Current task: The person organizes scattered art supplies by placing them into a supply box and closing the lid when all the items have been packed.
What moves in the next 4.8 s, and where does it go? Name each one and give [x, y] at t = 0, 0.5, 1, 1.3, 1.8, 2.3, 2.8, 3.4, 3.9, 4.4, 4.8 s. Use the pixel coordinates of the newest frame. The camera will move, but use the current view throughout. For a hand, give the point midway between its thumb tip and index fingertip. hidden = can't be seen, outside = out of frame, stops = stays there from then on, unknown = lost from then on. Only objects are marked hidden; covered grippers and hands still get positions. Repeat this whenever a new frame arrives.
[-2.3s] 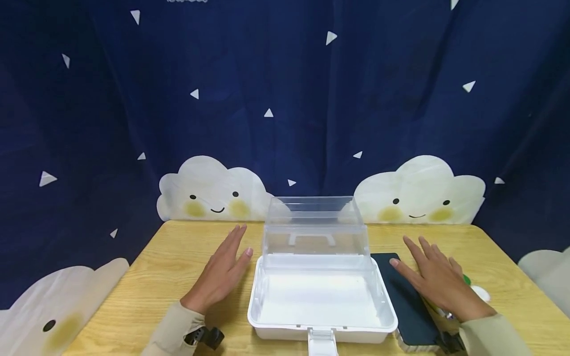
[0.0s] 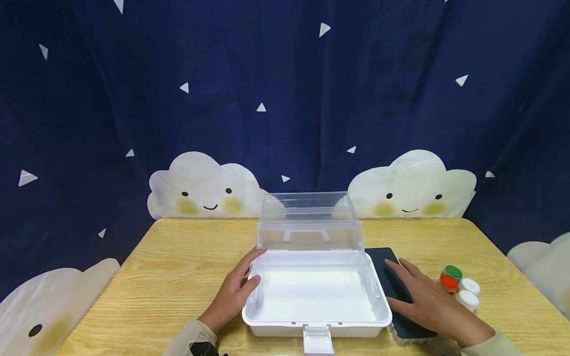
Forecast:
paint palette case with dark teal lid: [397, 293] [396, 292] [393, 288] [393, 286] [391, 281] [391, 267] [393, 264] [397, 262] [399, 257] [400, 250] [402, 247]
right hand: [384, 280] [383, 294] [380, 304] [381, 307] [388, 302] [391, 283] [396, 278] [392, 280] [408, 266] [410, 258] [412, 255]

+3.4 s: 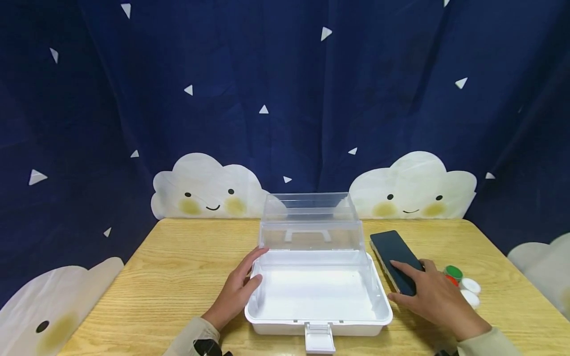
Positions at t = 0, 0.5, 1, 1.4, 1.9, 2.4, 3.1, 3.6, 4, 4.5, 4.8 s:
paint palette case with dark teal lid: [397, 262] [400, 257] [401, 250] [403, 246] [405, 242] [405, 236] [400, 235] [388, 240] [379, 245] [369, 252] [364, 256]
right hand: [392, 279] [409, 266] [410, 258] [413, 255] [415, 248] [416, 244] [411, 246] [400, 253] [394, 257] [387, 264] [383, 269]

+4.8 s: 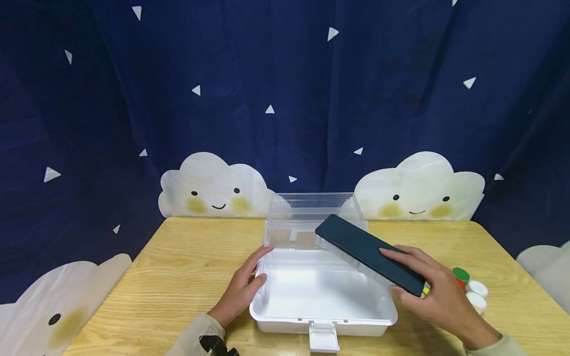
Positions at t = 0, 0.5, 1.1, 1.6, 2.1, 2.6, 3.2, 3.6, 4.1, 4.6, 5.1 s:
paint palette case with dark teal lid: [370, 256] [363, 262] [353, 276] [345, 287] [342, 297] [343, 297] [346, 293] [343, 291] [337, 291] [329, 291] [328, 290]
right hand: [389, 269] [383, 276] [374, 288] [370, 299] [367, 308] [368, 307] [372, 297] [369, 296] [361, 295] [353, 296] [354, 282]

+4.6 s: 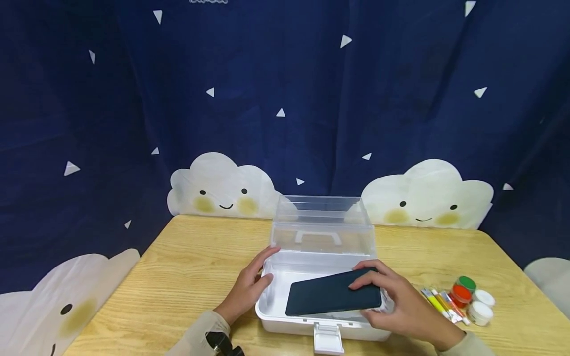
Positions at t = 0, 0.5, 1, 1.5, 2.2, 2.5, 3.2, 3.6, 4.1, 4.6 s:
right hand: [358, 299] [360, 285] [366, 281] [374, 283] [377, 294] [375, 297] stops

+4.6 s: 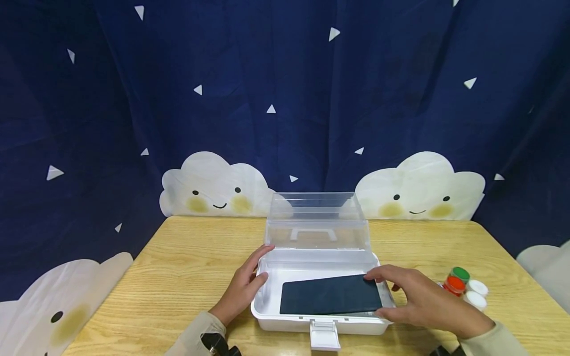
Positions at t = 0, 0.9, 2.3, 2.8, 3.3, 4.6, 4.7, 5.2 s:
right hand: [372, 295] [369, 298] [372, 295] [373, 293] [377, 291] [396, 278] [397, 277] [408, 275]

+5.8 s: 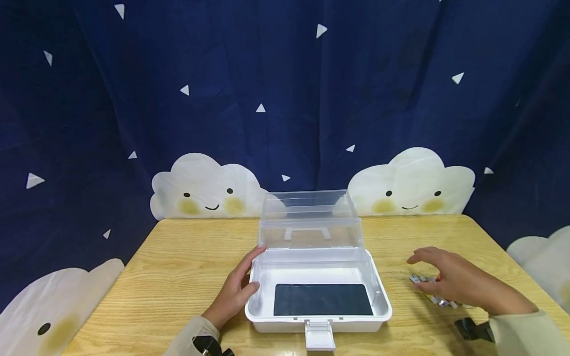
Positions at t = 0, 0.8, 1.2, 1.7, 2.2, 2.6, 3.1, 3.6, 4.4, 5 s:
right hand: [412, 275] [423, 282] [424, 286] [426, 290] [427, 291] [425, 291] [427, 290] [427, 289] [428, 284] [427, 280]

